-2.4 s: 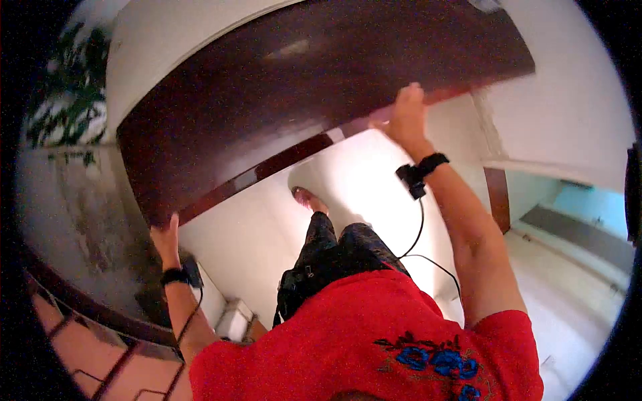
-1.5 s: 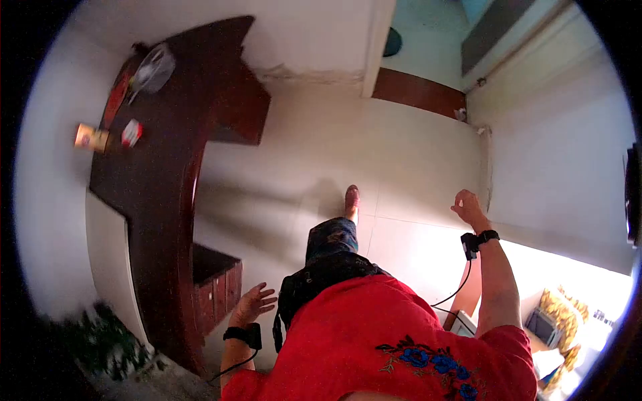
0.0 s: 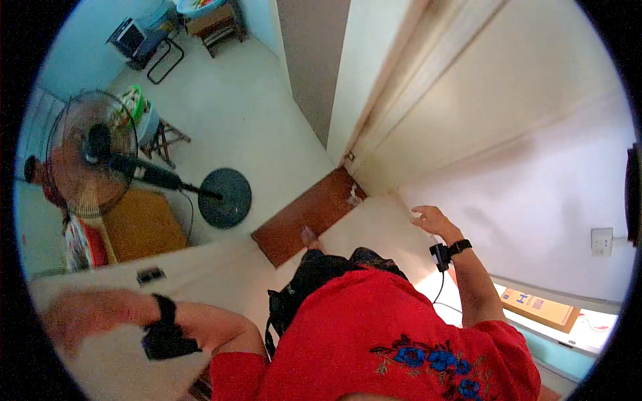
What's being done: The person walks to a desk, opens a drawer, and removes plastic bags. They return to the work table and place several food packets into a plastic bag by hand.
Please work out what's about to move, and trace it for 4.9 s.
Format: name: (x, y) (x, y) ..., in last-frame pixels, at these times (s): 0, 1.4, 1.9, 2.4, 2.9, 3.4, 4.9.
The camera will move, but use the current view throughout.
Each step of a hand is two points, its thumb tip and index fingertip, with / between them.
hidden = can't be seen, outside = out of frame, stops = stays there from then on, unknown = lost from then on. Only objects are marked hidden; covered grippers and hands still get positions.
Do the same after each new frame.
right hand: (412, 221)/(414, 210) (315, 102)/(320, 108) (267, 59)/(274, 61) (243, 21)/(248, 23) (191, 18)/(194, 18) (183, 10)/(186, 9) outside/(167, 0)

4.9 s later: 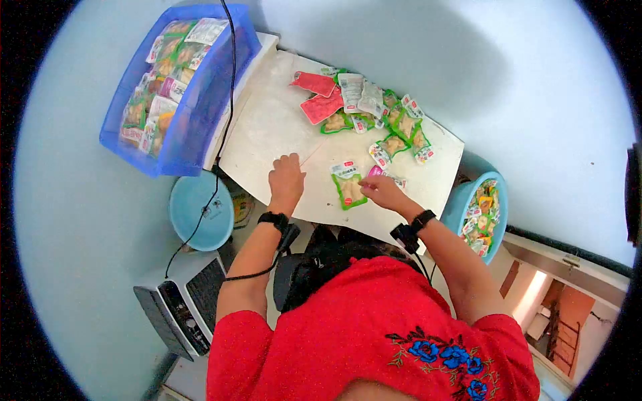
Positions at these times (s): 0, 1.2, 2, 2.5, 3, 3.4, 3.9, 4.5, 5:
clear plastic zip bag: (276, 140) (294, 143) (283, 131) stops
small green food packet: (387, 149) (387, 149) (387, 149) (387, 149) (387, 149) (387, 149) (389, 142) (342, 158) (313, 150)
left hand: (301, 174)/(293, 163) (314, 169)/(312, 168) (308, 167)/(312, 145) (316, 167)/(318, 150) (305, 159)/(306, 155) (307, 154)/(315, 145) (301, 157)/(311, 136) (306, 161)/(317, 133) (311, 165)/(321, 134)
right hand: (363, 190)/(360, 183) (328, 184)/(326, 174) (316, 168)/(310, 136) (317, 167)/(317, 134) (323, 170)/(316, 145) (372, 152)/(378, 145) (382, 151)/(388, 160) (354, 168)/(347, 160) (324, 160)/(317, 154)

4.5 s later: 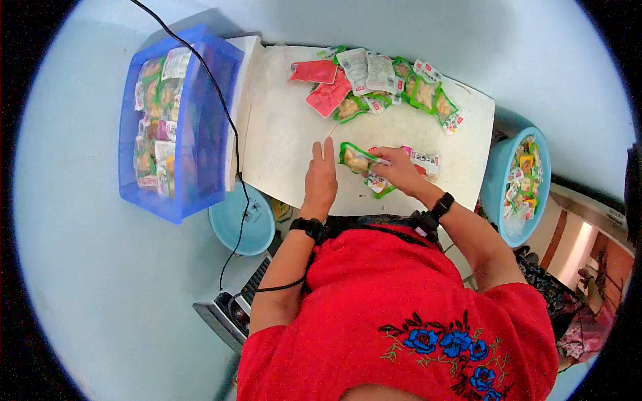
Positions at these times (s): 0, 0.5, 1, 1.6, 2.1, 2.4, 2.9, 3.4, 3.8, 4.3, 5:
clear plastic zip bag: (293, 145) (293, 146) (299, 146) (295, 151) (295, 156) (293, 156) (295, 156) (292, 157) (290, 158) (286, 157) (282, 155)
small green food packet: (361, 160) (330, 158) (306, 157) (295, 161) (290, 172) (282, 168) stops
light green food packet with pale strips: (379, 184) (379, 184) (379, 184) (379, 184) (379, 184) (379, 184) (379, 184) (375, 153) (350, 154) (302, 150) (283, 146)
left hand: (325, 171)/(328, 141) (330, 175)/(332, 142) (331, 178)/(336, 144) (326, 178)/(328, 147) (324, 179)/(325, 146) (322, 182)/(325, 148) (326, 180)/(329, 155) (326, 179)/(328, 148) (327, 179)/(327, 144) (327, 178)/(327, 143) (327, 181)/(321, 146)
right hand: (375, 169)/(367, 160) (343, 166)/(335, 159) (321, 165)/(314, 156) (313, 173)/(311, 165) (313, 169)/(312, 166) (325, 165)/(325, 163) (378, 160)/(372, 149) (391, 147)/(385, 138) (363, 159)/(354, 144) (320, 147)/(311, 147) (299, 150)/(295, 144)

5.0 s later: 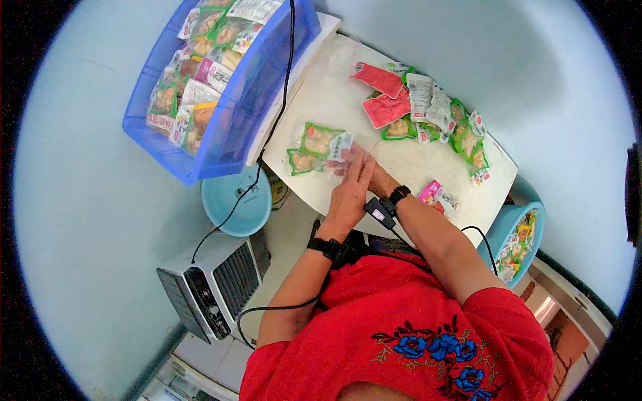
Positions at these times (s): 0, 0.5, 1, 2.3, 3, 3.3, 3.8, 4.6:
pink and white food packet: (439, 199) (439, 199) (439, 199) (443, 197) (375, 175) (342, 158) (324, 140) (324, 138)
left hand: (360, 195)/(371, 160) (355, 196)/(369, 159) (352, 195)/(367, 166) (357, 189)/(367, 164) (362, 192)/(369, 162) (362, 192)/(370, 162) (356, 189)/(366, 161) (354, 189)/(361, 170)
right hand: (342, 153)/(337, 145) (338, 162)/(343, 162) (336, 162)/(334, 161) (454, 199)/(450, 192) (385, 183)/(376, 171) (360, 167)/(351, 161) (340, 156)/(330, 151) (385, 137)/(392, 125)

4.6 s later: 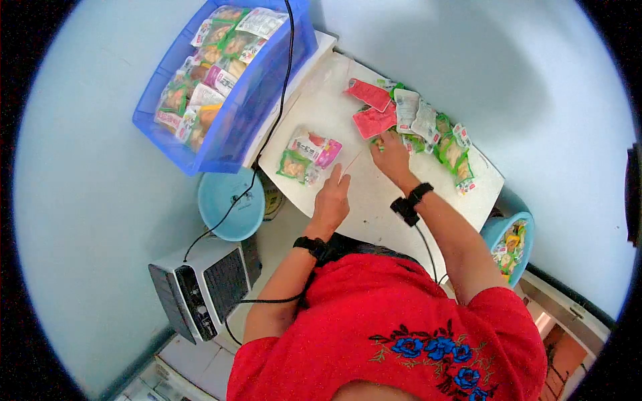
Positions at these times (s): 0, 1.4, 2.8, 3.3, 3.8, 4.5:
red food packet: (375, 120) (386, 177) (300, 165) (299, 169) (302, 169) (308, 170)
left hand: (339, 193)/(346, 175) (342, 189)/(342, 161) (339, 192)/(344, 163) (340, 191)/(349, 165) (344, 198)/(348, 186) (321, 206)/(321, 207)
right hand: (371, 147)/(377, 136) (404, 186)/(396, 177) (324, 173)/(324, 176) (327, 180)/(332, 180) (360, 156)/(366, 143) (370, 158)/(361, 152)

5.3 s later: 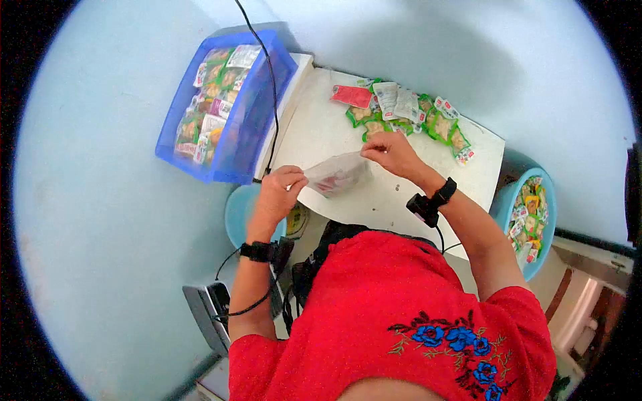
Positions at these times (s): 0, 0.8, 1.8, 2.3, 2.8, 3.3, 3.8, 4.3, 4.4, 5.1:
clear plastic zip bag: (336, 173) (327, 163) (345, 166) (328, 164) (351, 165) (351, 169) (349, 172) (339, 174) (342, 170) (284, 123)
red food packet: (329, 182) (312, 164) hidden hidden hidden (349, 173) (337, 181) (330, 175) (325, 166) (255, 107)
left hand: (304, 182)/(303, 178) (295, 158)/(298, 152) (335, 163)/(338, 162) (303, 168)/(303, 167) (335, 169)/(335, 167) (336, 159)/(335, 158) (344, 163)/(342, 163) (337, 161)/(335, 165) (326, 150)/(332, 163) (259, 126)/(270, 115)
right hand: (364, 154)/(366, 152) (366, 160)/(368, 160) (357, 162)/(357, 159) (351, 164)/(354, 163) (350, 171)/(347, 151) (357, 191)/(348, 178) (362, 181)/(364, 153) (358, 169)/(358, 165) (360, 161)/(363, 164) (327, 103)/(321, 110)

